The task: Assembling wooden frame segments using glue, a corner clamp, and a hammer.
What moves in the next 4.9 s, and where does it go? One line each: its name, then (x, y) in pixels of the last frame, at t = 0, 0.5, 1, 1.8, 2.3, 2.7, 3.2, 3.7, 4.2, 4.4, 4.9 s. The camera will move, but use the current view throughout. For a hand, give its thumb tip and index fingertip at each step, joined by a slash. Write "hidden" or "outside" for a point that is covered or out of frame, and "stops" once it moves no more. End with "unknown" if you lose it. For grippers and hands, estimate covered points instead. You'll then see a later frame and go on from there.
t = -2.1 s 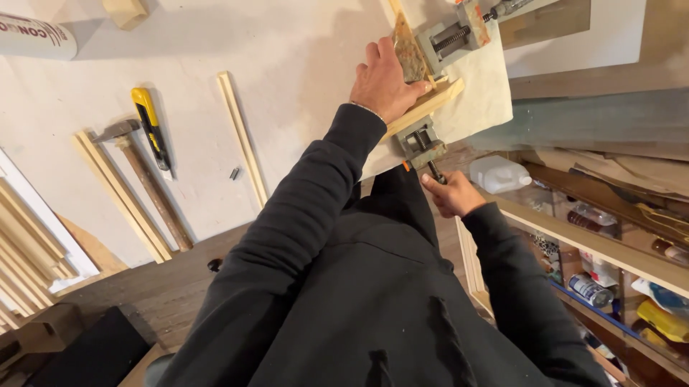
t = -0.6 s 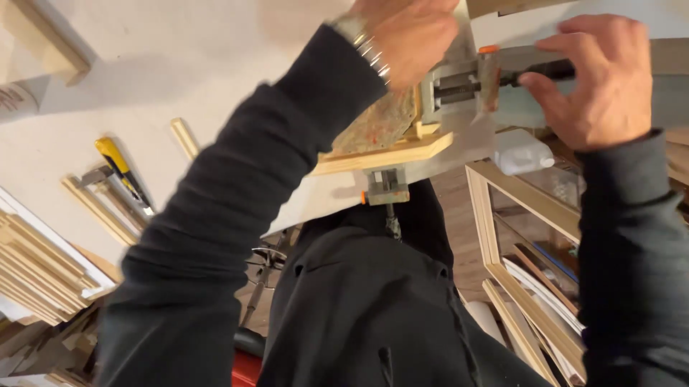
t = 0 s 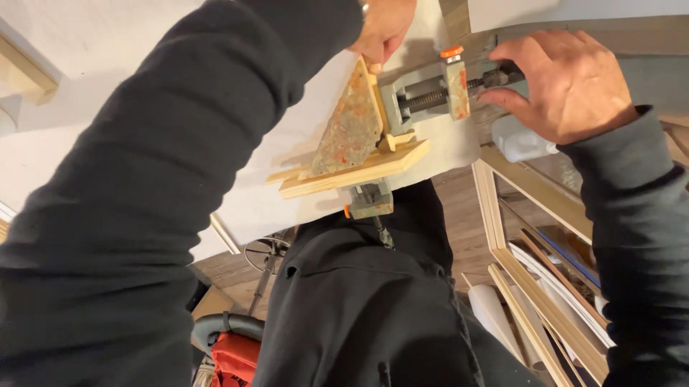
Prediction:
metal corner clamp: (371, 127) (373, 127) (372, 123) (377, 116) (382, 117) (383, 118) (378, 111) (391, 104) (382, 101) (378, 101) (375, 102)
thin wooden frame strip: (372, 81) (372, 81) (373, 78) (382, 69) (375, 40) (375, 37) (366, 34) (409, 81) (352, 36) stops
thin wooden frame strip: (336, 168) (336, 168) (336, 168) (336, 168) (336, 168) (336, 168) (336, 168) (336, 168) (331, 168) (324, 168) (315, 168)
left hand: (379, 68)/(382, 57) (373, 72)/(375, 63) (374, 71)/(377, 60) (383, 62)/(384, 50) (387, 120)/(373, 68) (384, 125)/(374, 76) (382, 114)/(371, 67) (404, 91)/(395, 41) (296, 172)/(298, 165) (292, 170)/(292, 167) (286, 168)/(289, 164)
right hand: (490, 99)/(503, 60) (491, 69)/(516, 71) (513, 60)/(516, 63) (495, 51)/(511, 55) (512, 50)/(524, 52) (511, 48)/(524, 50) (511, 18)/(532, 36) (528, 49)/(538, 14) (403, 218)/(393, 214) (384, 219)/(388, 229) (376, 207)/(390, 208)

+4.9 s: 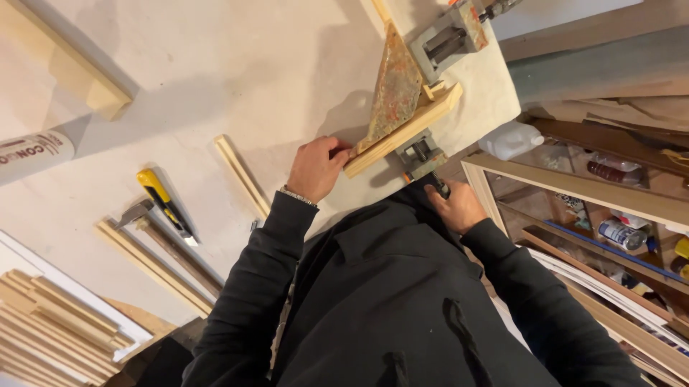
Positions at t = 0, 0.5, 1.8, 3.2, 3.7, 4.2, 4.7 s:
metal corner clamp: (409, 90) (406, 87) (423, 74) (403, 78) (406, 78) (417, 78) (422, 72)
mitred wooden piece: (405, 132) (405, 132) (386, 135) (374, 128) (366, 127) (363, 130) (396, 118)
left hand: (347, 152)/(346, 151) (339, 158)/(333, 162) (351, 148)/(342, 151) (352, 148)/(348, 147) (349, 146)/(343, 145) (347, 148)/(341, 147) (458, 91)/(452, 80)
right hand: (428, 187)/(439, 189) (427, 185)/(437, 186) (412, 151)/(434, 112) (448, 182)/(450, 189) (450, 182)/(458, 184) (454, 179)/(459, 180) (442, 181)/(458, 182)

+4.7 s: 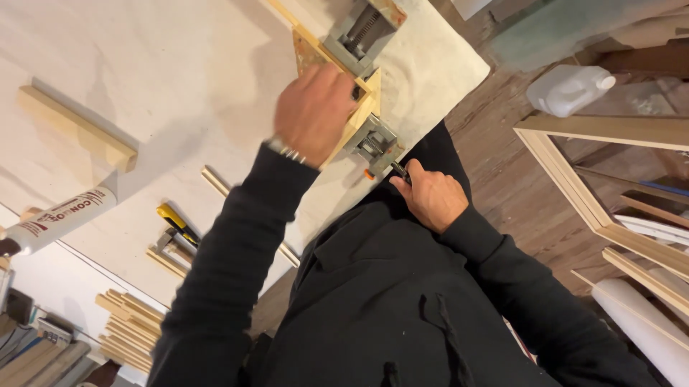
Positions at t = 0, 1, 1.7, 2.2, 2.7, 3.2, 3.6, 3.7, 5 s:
metal corner clamp: (347, 77) (362, 82) (350, 85) (335, 91) (344, 91) (354, 73) (364, 70) (362, 73) (350, 86)
small strip of nails: hidden hidden hidden hidden hidden (260, 249) (260, 249) (260, 249) (306, 279)
left hand: (353, 98)/(340, 89) (377, 62)/(361, 56) (367, 80)/(362, 83) (362, 140)/(347, 124) (354, 154)/(350, 127) (367, 178)/(366, 167) (343, 237)/(342, 256) (331, 243)/(331, 265) (308, 287)/(304, 280)
right hand: (393, 181)/(415, 179) (393, 182)/(416, 181) (394, 186)/(415, 180) (395, 187)/(417, 183) (396, 191)/(408, 192) (407, 184)/(423, 189) (414, 187)/(433, 190) (412, 188)/(431, 191) (406, 209)/(427, 214)

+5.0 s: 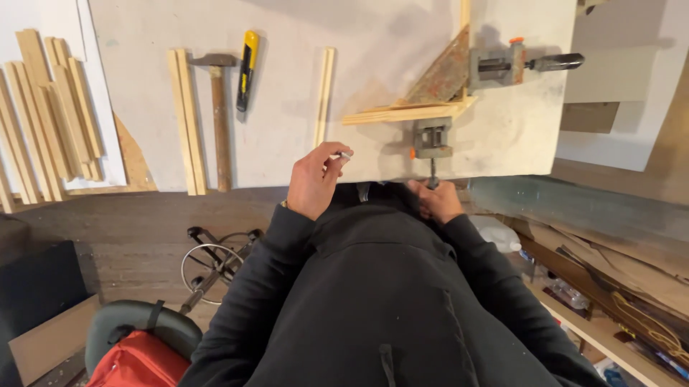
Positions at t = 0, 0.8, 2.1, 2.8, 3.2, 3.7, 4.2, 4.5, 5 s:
metal corner clamp: (454, 77) (425, 76) stops
wooden-handled hammer: (220, 118) (220, 118) (220, 118) (214, 118) (228, 97) (386, 167) (494, 171) (530, 176) (526, 178)
small strip of nails: (340, 157) (382, 185) (253, 184) (257, 140) stops
left hand: (344, 162)/(348, 153) (386, 192)/(395, 179) (229, 174)/(227, 175) (158, 202)/(155, 208) (166, 191)/(158, 197) (335, 206)/(329, 197) (428, 153)/(429, 143) (431, 99)/(435, 89) (430, 99)/(430, 101)
right hand: (411, 185)/(422, 199) (397, 186)/(391, 186) (257, 183)/(258, 187) (171, 159)/(184, 148) (205, 135)/(217, 115) (345, 198)/(344, 202) (472, 186)/(467, 192) (509, 191)/(503, 196) (514, 193)/(512, 199)

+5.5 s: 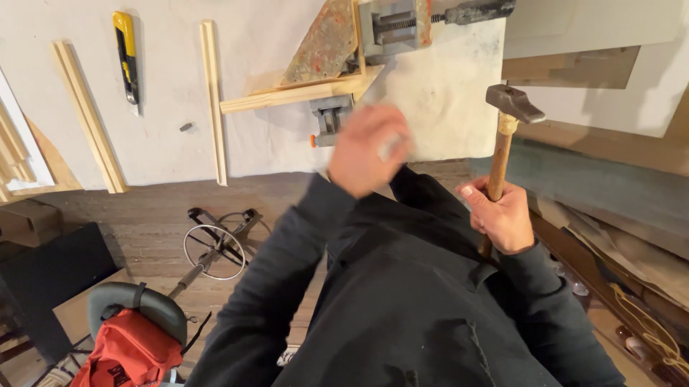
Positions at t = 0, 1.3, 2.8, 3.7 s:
wooden-handled hammer: (500, 163) (499, 161) (424, 125) (434, 101)
left hand: (407, 145)/(400, 137) (373, 92)/(375, 98) (375, 88)/(373, 90) (375, 85)/(372, 92)
right hand: (467, 187)/(464, 193) (479, 188)/(476, 195) (441, 160)/(449, 115) (447, 139)/(470, 92)

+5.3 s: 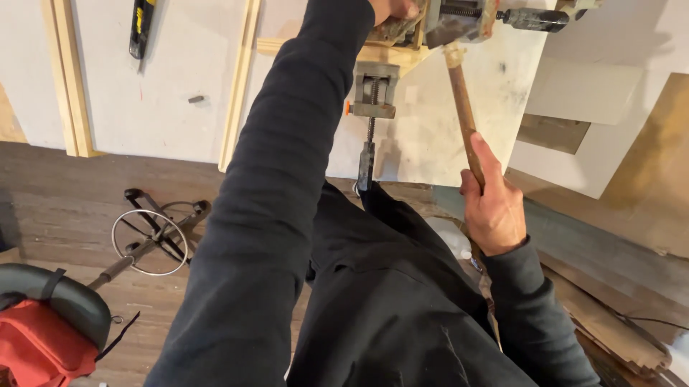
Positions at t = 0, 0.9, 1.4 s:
wooden-handled hammer: (464, 108) (451, 102) (468, 97)
right hand: (467, 176)/(481, 135) (458, 167)/(468, 129) (466, 167)/(478, 131)

